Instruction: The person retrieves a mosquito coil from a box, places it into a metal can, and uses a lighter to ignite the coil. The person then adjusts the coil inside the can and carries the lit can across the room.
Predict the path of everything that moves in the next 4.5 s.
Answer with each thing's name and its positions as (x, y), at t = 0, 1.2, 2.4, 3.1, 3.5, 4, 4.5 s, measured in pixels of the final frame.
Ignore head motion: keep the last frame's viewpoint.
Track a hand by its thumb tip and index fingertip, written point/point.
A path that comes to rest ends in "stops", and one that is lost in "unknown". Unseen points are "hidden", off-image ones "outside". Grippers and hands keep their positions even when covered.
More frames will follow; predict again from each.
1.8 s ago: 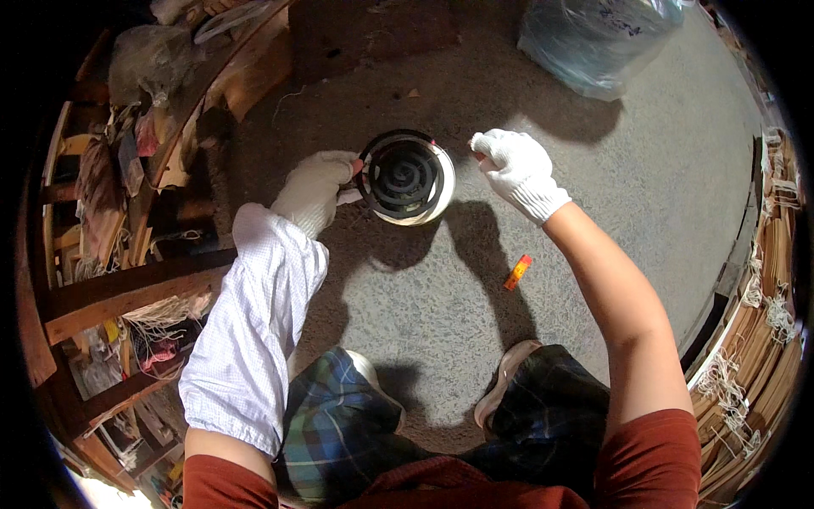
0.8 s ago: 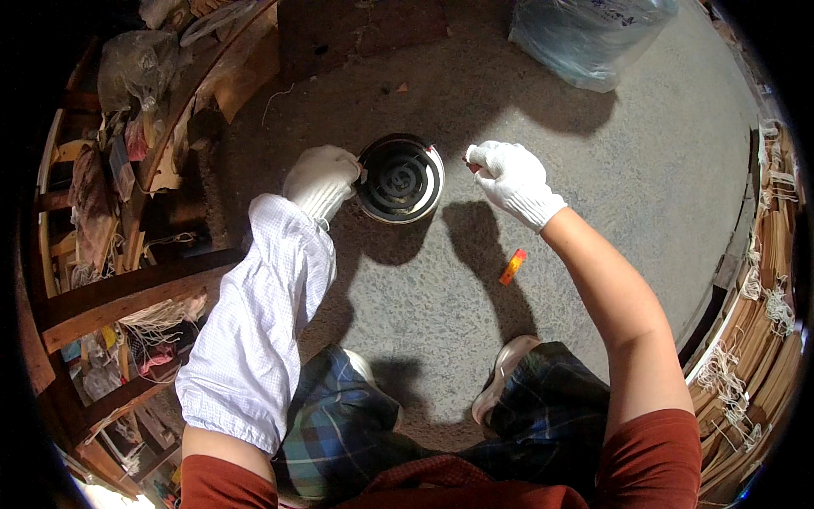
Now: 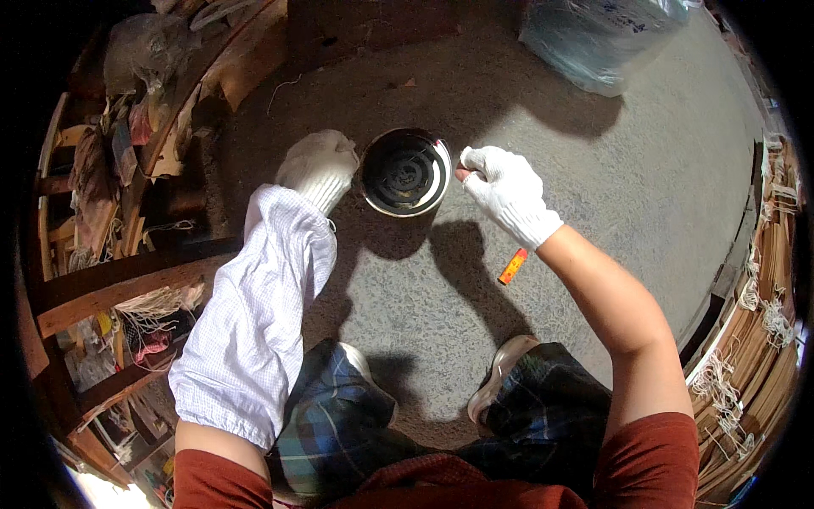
orange lighter: (513, 266) (513, 266) (421, 370) (323, 128) (213, 234) hidden hidden
left hand: (349, 157)/(342, 150) (310, 155)/(302, 139) (381, 376)/(371, 376) (312, 141)/(324, 140) (166, 310)/(173, 279) unknown
right hand: (465, 172)/(465, 168) (520, 222)/(519, 218) (447, 352)/(437, 326) (449, 231)/(462, 198) (470, 261)/(468, 248) (479, 268)/(475, 249) (483, 269)/(477, 252)

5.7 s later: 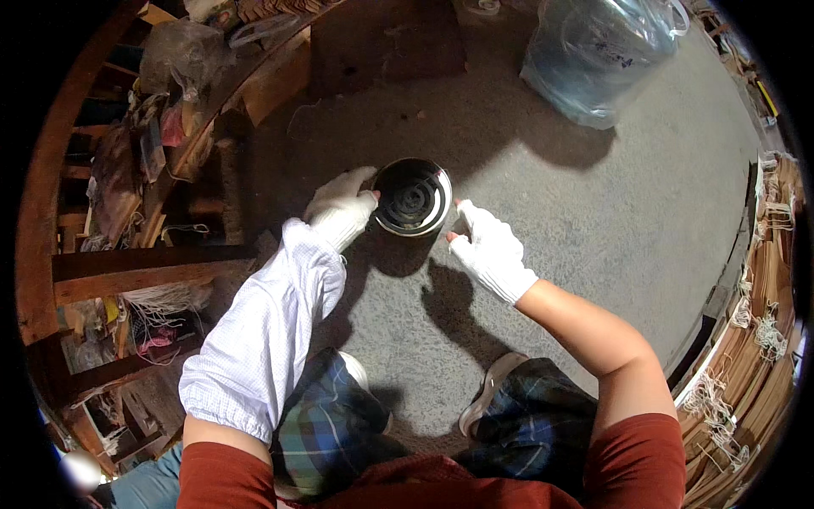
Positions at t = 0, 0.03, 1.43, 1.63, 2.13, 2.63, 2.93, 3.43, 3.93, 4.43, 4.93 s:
black spiral mosquito coil: (411, 200) (411, 200) (408, 197) (410, 199) (412, 202) (407, 204) (407, 206) (405, 205) (408, 202) (437, 231) (624, 499)
round metal can: (412, 197) (412, 197) (412, 197) (412, 197) (412, 197) (412, 197) (412, 197) (412, 197) (409, 195) (443, 218) (653, 495)
left hand: (367, 191)/(364, 173) (367, 190)/(364, 172) (364, 204)/(358, 202) (367, 208)/(360, 206) (365, 217)/(359, 221) (371, 210)/(362, 218) (371, 213)/(363, 221) (360, 197)/(362, 194) (374, 192)/(386, 189) (371, 247)/(384, 228) (420, 432)/(438, 355)
right hand: (456, 236)/(461, 218) (454, 237)/(460, 217) (444, 234)/(447, 197) (445, 231)/(447, 194) (448, 219)/(447, 192) (447, 216)/(448, 195) (453, 211)/(448, 192) (468, 215)/(466, 200) (454, 216)/(447, 207) (473, 255)/(470, 239) (580, 423)/(574, 387)

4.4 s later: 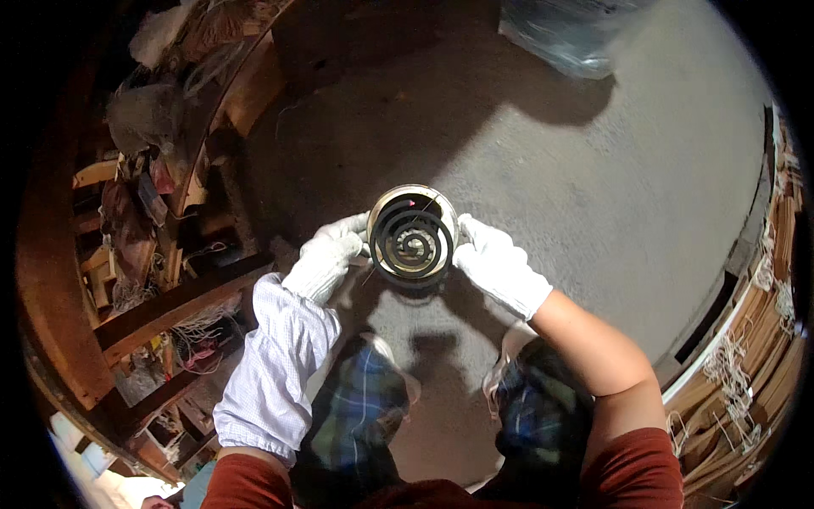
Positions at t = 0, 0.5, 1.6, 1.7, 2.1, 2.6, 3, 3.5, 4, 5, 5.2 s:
black spiral mosquito coil: (411, 243) (466, 418) outside outside outside outside outside outside outside outside outside
round metal can: (412, 233) (470, 427) hidden hidden outside outside outside outside outside outside outside
left hand: (367, 245)/(378, 221) (396, 435)/(412, 369) outside outside outside outside outside outside outside outside outside
right hand: (462, 244)/(461, 225) (540, 429)/(542, 392) unknown

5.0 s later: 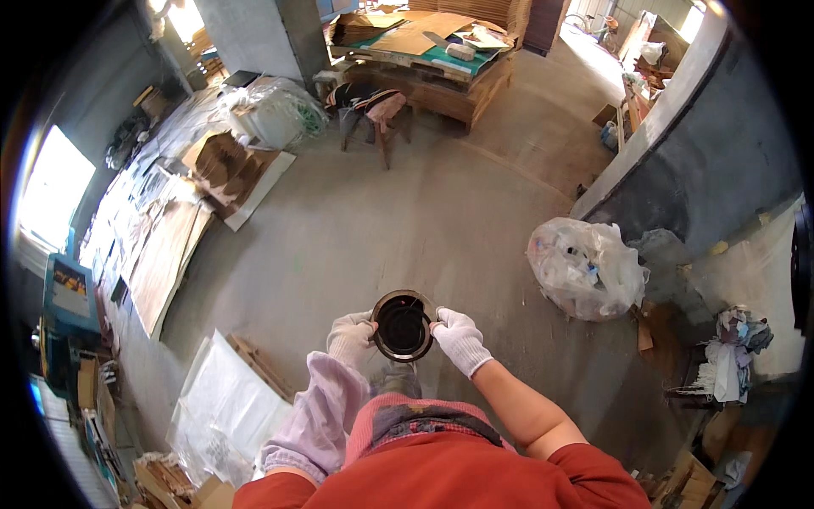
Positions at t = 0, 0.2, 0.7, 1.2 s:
black spiral mosquito coil: (403, 326) (399, 269) (411, 165) (411, 135)
round metal can: (403, 324) (401, 267) (411, 164) (412, 135)
left hand: (376, 323)/(378, 313) (374, 265)/(378, 256) (390, 163)/(392, 160) (392, 134)/(394, 133)
right hand: (434, 326)/(439, 315) (428, 270)/(433, 268) (435, 162)/(439, 166) (430, 131)/(434, 134)

